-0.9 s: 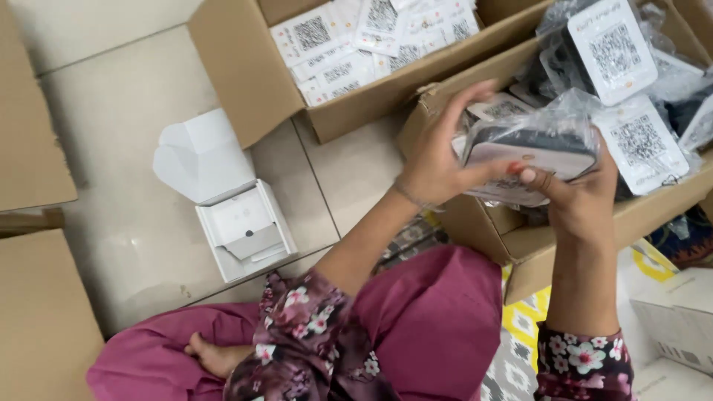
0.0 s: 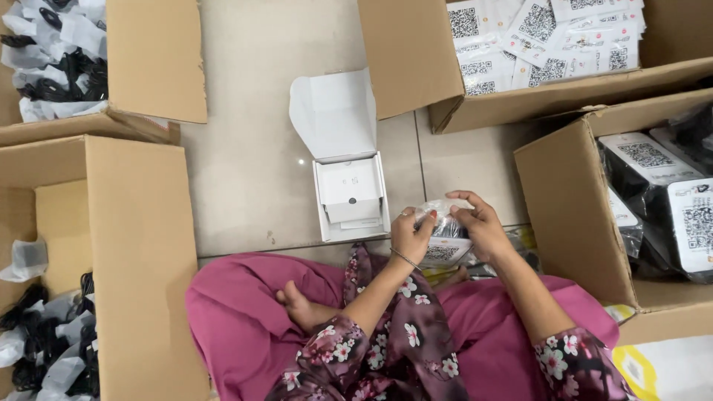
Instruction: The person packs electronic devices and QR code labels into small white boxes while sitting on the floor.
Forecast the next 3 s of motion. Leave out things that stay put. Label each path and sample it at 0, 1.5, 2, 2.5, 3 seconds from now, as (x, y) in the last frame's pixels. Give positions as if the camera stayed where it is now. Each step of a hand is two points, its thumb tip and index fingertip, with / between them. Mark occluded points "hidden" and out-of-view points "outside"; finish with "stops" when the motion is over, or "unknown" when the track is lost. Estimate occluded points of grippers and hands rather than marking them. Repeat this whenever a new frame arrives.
plastic-wrapped black device with white QR code face: (443, 235) (356, 193) (350, 189) (341, 203) (341, 203)
left hand: (433, 215)/(428, 215) (333, 169)/(312, 153) (366, 154)/(359, 138) (485, 52)/(484, 42) (498, 65)/(495, 67)
right hand: (454, 209)/(450, 195) (363, 165)/(372, 159) (376, 169)/(372, 138) (518, 67)/(518, 53) (509, 79)/(511, 65)

